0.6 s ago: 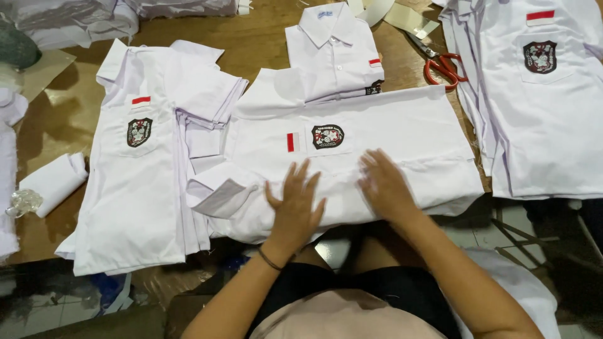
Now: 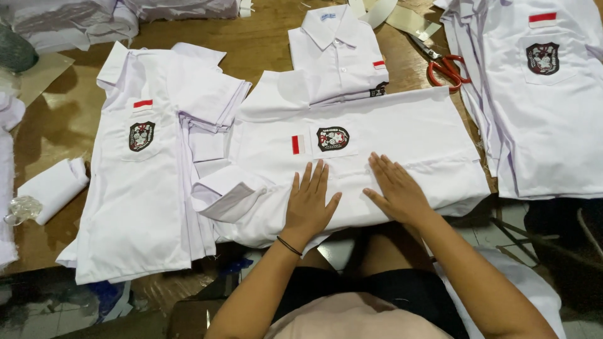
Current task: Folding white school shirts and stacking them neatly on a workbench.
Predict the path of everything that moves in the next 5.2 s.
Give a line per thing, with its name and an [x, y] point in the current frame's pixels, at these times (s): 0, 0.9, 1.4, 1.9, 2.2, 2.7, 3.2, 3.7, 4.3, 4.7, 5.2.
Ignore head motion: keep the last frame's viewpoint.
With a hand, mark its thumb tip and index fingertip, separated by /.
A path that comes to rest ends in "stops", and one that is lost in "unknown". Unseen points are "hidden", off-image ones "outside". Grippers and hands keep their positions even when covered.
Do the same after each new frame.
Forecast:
white school shirt with badge: [343, 168] [343, 168] [343, 168] [343, 168] [341, 170] [343, 168] [343, 168] [341, 169] [344, 171] [339, 169] [331, 160]
left hand: [341, 193]/[327, 167] [338, 192]/[325, 166] [339, 192]/[327, 167] [339, 194]/[327, 169] [333, 194]/[323, 167] [329, 193]/[321, 167] [253, 214]/[253, 204] [243, 226]/[220, 211] [236, 209]/[214, 205] [217, 181]/[194, 176] [215, 175]/[183, 158]
right hand: [363, 192]/[369, 161] [364, 192]/[376, 160] [408, 180]/[411, 157] [443, 169]/[453, 151] [467, 167]/[481, 164] [483, 163]/[489, 168] [479, 164]/[484, 164] [476, 156]/[480, 160] [482, 146]/[485, 150] [473, 123]/[475, 127] [450, 118]/[462, 113]

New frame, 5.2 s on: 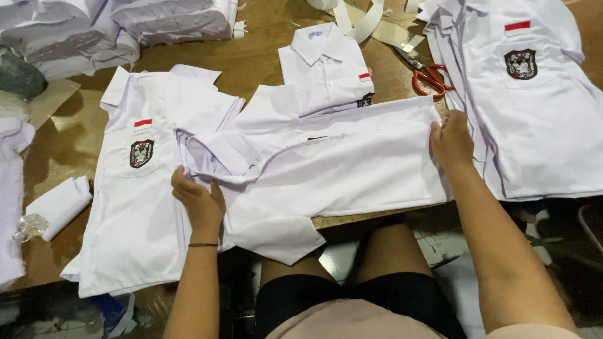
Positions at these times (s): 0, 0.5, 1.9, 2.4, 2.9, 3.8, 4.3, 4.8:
left hand: [211, 183]/[180, 167] [304, 188]/[298, 168] [308, 188]/[298, 165] [309, 188]/[299, 165] [309, 188]/[298, 164] [308, 188]/[297, 165] [305, 189]/[297, 167] [246, 184]/[252, 173]
right hand: [436, 122]/[447, 117] [351, 179]/[355, 155] [368, 185]/[372, 161] [401, 170]/[415, 146] [350, 189]/[353, 168] [358, 187]/[363, 166] [396, 181]/[399, 160] [391, 170]/[390, 160]

